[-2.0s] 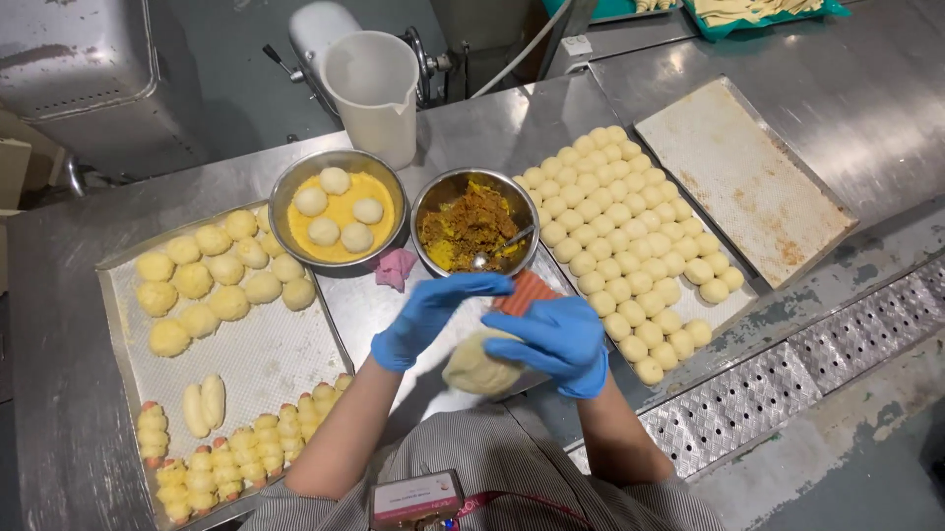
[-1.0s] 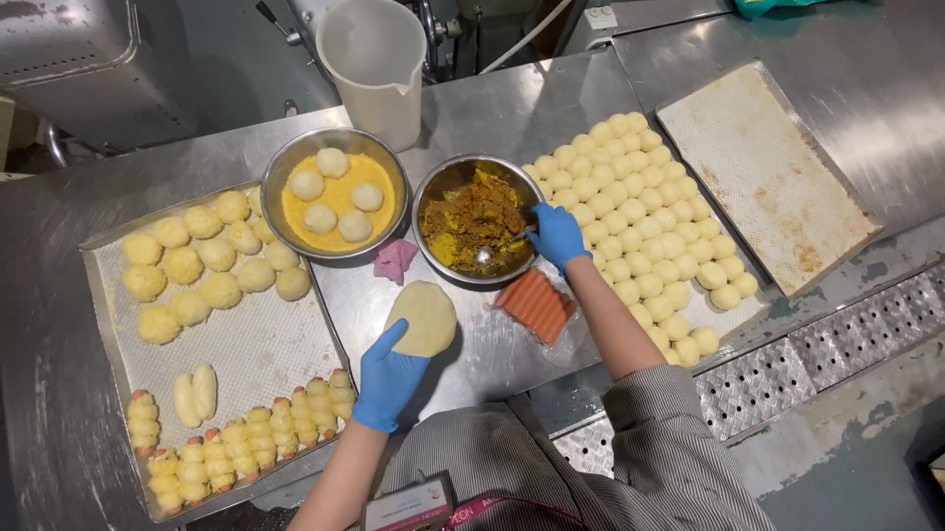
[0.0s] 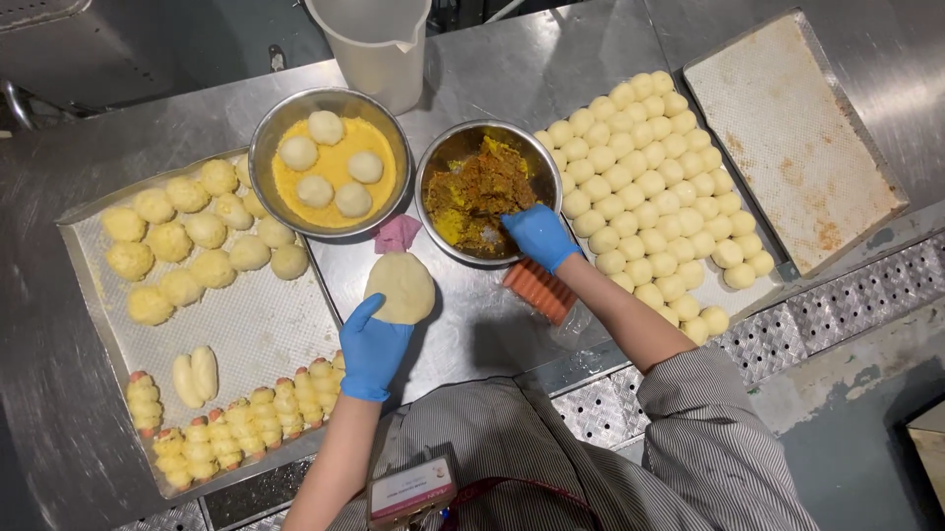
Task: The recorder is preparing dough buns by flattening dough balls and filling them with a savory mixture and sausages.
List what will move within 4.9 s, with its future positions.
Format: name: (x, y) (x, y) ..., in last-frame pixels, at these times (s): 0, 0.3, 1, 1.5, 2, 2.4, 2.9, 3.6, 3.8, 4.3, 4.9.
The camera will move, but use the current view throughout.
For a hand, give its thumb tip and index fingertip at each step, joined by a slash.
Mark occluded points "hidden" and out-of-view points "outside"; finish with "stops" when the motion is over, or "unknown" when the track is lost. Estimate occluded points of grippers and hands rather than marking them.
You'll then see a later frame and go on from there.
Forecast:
dough piece (bun): (400, 289) (384, 297) (379, 292) (387, 295) (399, 290) (443, 252) (468, 226) (430, 274) (439, 273) (457, 236) (465, 220)
metal spoon: (496, 232) (502, 233) (495, 230) (493, 238) (495, 237) (515, 238) (519, 216) (501, 245) (500, 245) (485, 232) (488, 224)
left hand: (377, 302)/(394, 276) (361, 312)/(377, 286) (355, 308)/(372, 278) (359, 306)/(377, 284) (370, 294)/(388, 274) (423, 245)/(441, 231) (442, 224)/(464, 206) (404, 272)/(427, 252) (414, 269)/(436, 253) (434, 232)/(453, 211) (443, 216)/(459, 197)
right hand: (512, 225)/(510, 220) (512, 237)/(515, 237) (519, 256)/(518, 252) (519, 260)/(512, 251) (524, 255)/(520, 249) (538, 246)/(529, 243) (540, 250)/(537, 230) (517, 268)/(516, 274) (521, 264)/(514, 261) (514, 259)/(502, 248) (514, 262)/(508, 239)

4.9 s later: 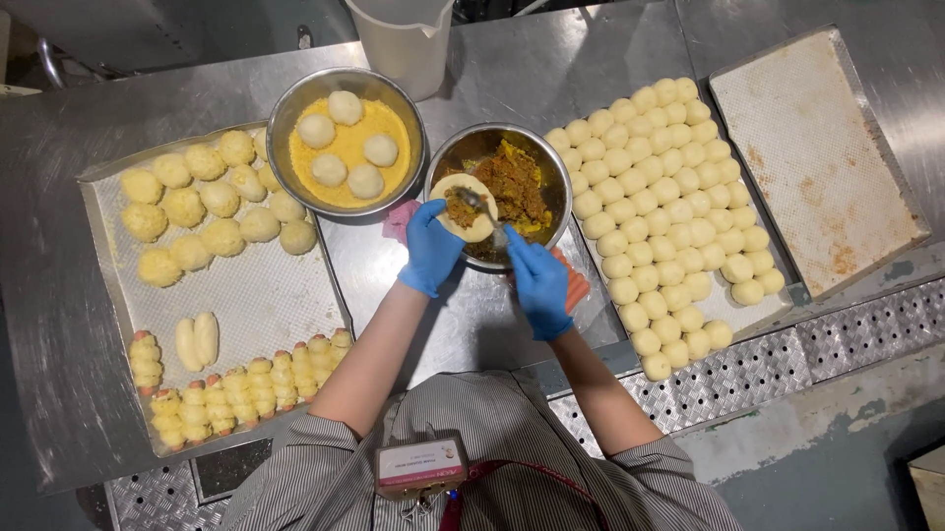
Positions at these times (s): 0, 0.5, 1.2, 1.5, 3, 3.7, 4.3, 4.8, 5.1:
dough piece (bun): (464, 208) (440, 247) (463, 310) (469, 324) (473, 333) (483, 297) (481, 328) stops
metal spoon: (486, 214) (501, 239) (513, 255) stops
left hand: (441, 201)/(460, 184) (440, 262)/(441, 223) (466, 315)/(464, 279) (467, 325)/(466, 287) (463, 321)/(477, 308) (463, 298)/(464, 282) (469, 332)/(478, 307) (471, 332)/(471, 295) (482, 338)/(476, 309)
right hand: (508, 254)/(504, 230) (527, 238)/(531, 226) (490, 316)/(494, 301) (493, 322)/(486, 304) (486, 342)/(487, 316) (500, 311)/(509, 281) (485, 328)/(491, 309) (480, 332)/(490, 325) (477, 332)/(485, 302)

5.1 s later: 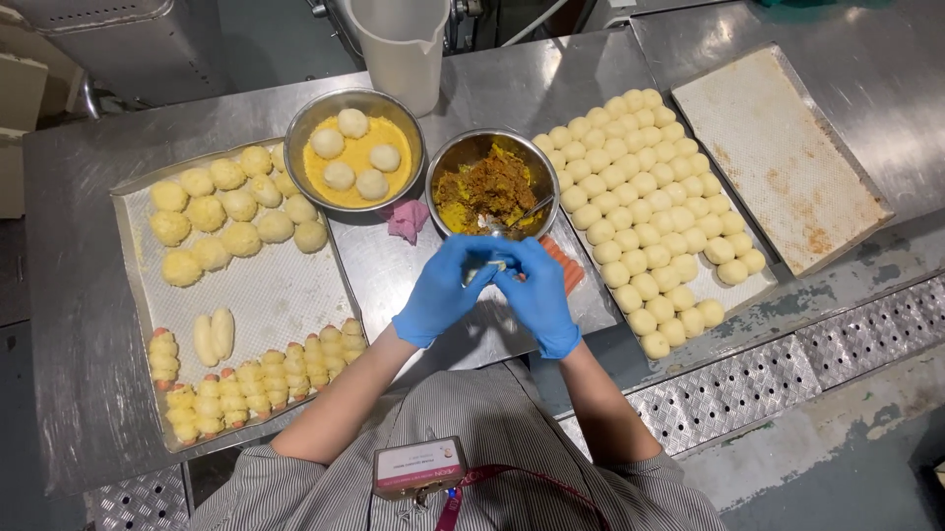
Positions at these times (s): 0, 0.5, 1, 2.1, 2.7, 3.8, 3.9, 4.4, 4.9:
dough piece (bun): (489, 268) (471, 284) (470, 269) (459, 260) (457, 249) (435, 257) (437, 247) (395, 191) (364, 148)
left hand: (496, 272)/(489, 241) (464, 241)/(493, 232) (447, 241)/(471, 245) (442, 245)/(454, 232) (427, 242)/(436, 220) (420, 254)/(443, 232) (431, 252)/(442, 231) (370, 143)/(373, 127) (432, 228)/(422, 239)
right hand: (491, 272)/(496, 243) (479, 276)/(472, 256) (476, 279)/(462, 253) (462, 258)/(454, 229) (474, 292)/(483, 240) (400, 248)/(392, 201) (404, 228)/(398, 187) (456, 258)/(449, 256) (476, 250)/(467, 248)

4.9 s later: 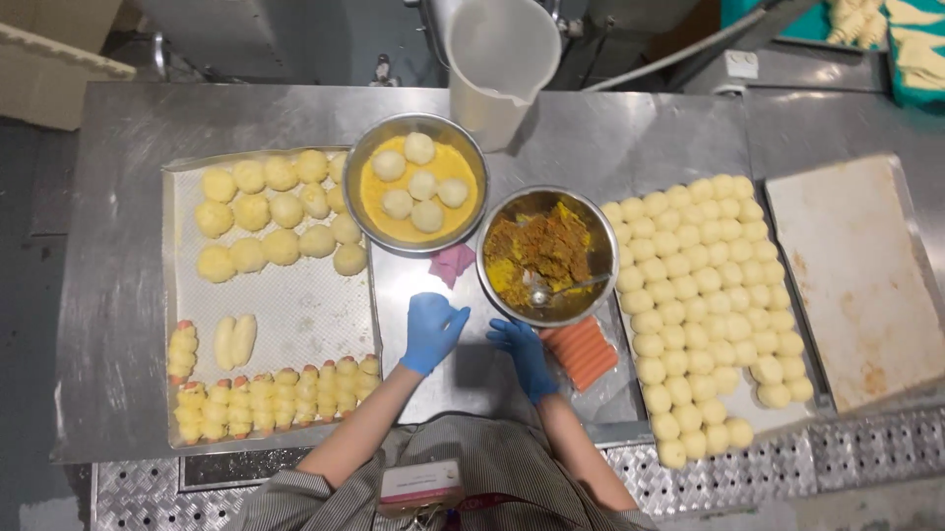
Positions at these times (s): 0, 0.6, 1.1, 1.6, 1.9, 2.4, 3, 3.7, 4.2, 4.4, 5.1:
dough piece (bun): (725, 379) (725, 379) (734, 376) (751, 384) (534, 382) (460, 378) (465, 367) (464, 367) (469, 365) (468, 368) (467, 378)
left hand: (467, 312)/(454, 321) (498, 278)/(513, 292) (550, 320)/(554, 309) (601, 346)/(603, 332) (520, 379)/(521, 354) (454, 412)/(465, 383) (459, 385)/(470, 356) (445, 407)/(460, 363) (446, 419)/(454, 387) (457, 393)/(461, 375) (464, 375)/(468, 339)
right hand: (507, 324)/(498, 316) (630, 427)/(624, 406) (722, 372)/(723, 370) (730, 372)/(743, 375) (538, 392)/(550, 356) (459, 411)/(459, 385) (476, 385)/(466, 355) (464, 409)/(465, 365) (466, 424)/(465, 389) (476, 405)/(473, 378) (465, 378)/(473, 341)

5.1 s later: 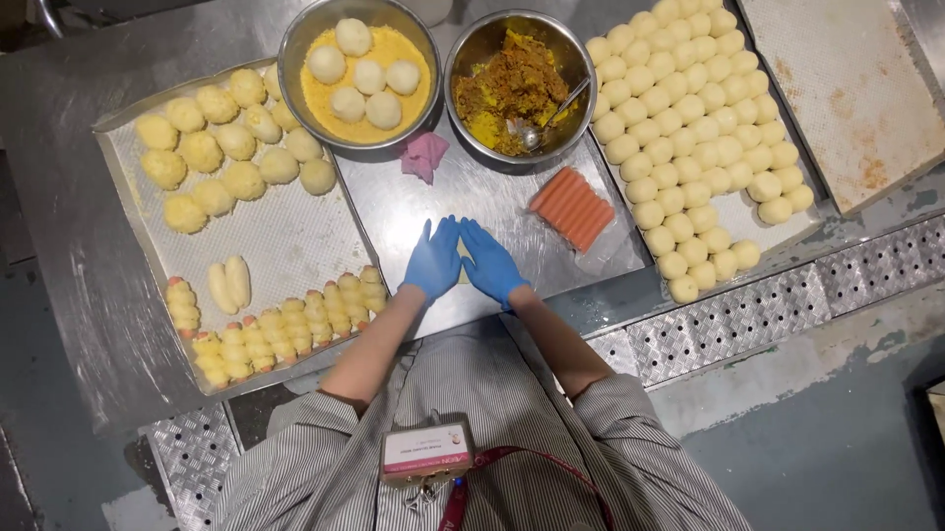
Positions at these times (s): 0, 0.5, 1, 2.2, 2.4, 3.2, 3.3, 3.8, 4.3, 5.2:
dough piece (bun): (462, 263) (467, 242) (461, 252) (509, 252) (515, 273) (648, 209) (625, 200) (554, 218) (499, 211) (484, 201)
metal spoon: (548, 121) (548, 121) (548, 121) (548, 121) (548, 121) (548, 121) (548, 121) (566, 129) (543, 141) (522, 138)
left hand: (460, 262)/(456, 227) (457, 287)/(450, 254) (455, 235)/(447, 227) (482, 235)/(494, 227) (503, 246)/(515, 245) (634, 205)/(640, 178) (612, 196)/(614, 175) (531, 227)/(547, 203) (477, 223)/(489, 200) (465, 200)/(479, 187)
right hand: (462, 264)/(461, 226) (463, 296)/(474, 258) (455, 299)/(457, 261) (548, 223)/(548, 215) (524, 237)/(533, 212) (669, 168)/(677, 135) (715, 137)/(702, 110) (615, 96)/(615, 65) (589, 128)/(587, 125) (548, 130)/(551, 131)

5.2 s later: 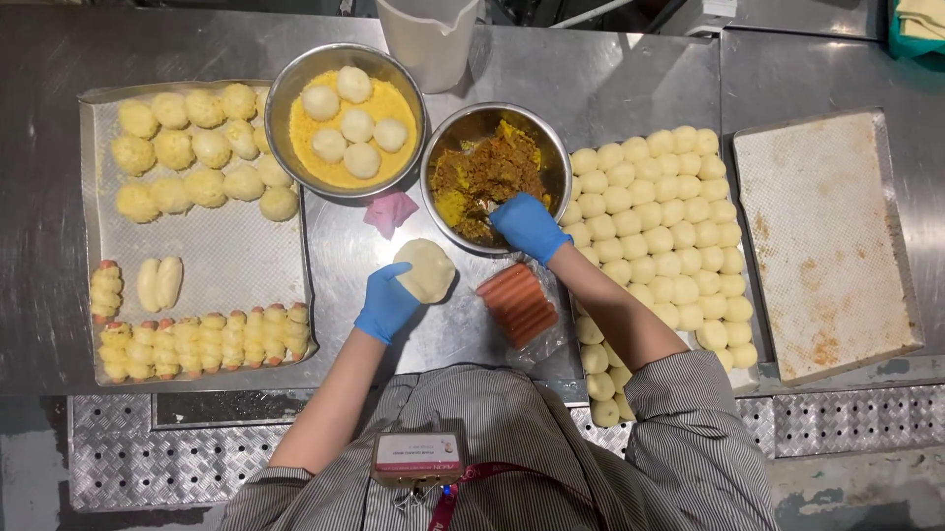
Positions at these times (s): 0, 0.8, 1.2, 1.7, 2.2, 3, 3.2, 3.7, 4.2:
dough piece (bun): (424, 270) (442, 247) (440, 249) (436, 246) (435, 248) (480, 213) (482, 213) (406, 214) (393, 228)
metal spoon: (489, 212) (494, 217) (494, 221) (494, 224) (489, 223) (496, 212) (495, 210) (493, 235) (495, 222)
left hand: (403, 266)/(424, 254) (425, 237)/(448, 229) (422, 242)/(443, 239) (416, 239)/(439, 231) (413, 239)/(437, 232) (452, 202)/(478, 189) (453, 205)/(481, 189) (381, 209)/(399, 189) (366, 225)/(385, 205)
right hand: (503, 220)/(506, 222) (499, 236)/(499, 232) (501, 244)/(492, 229) (504, 240)/(506, 246) (495, 250)/(492, 239) (533, 245)/(523, 223) (531, 243)/(524, 223) (510, 254)/(507, 245) (507, 243)/(506, 241)

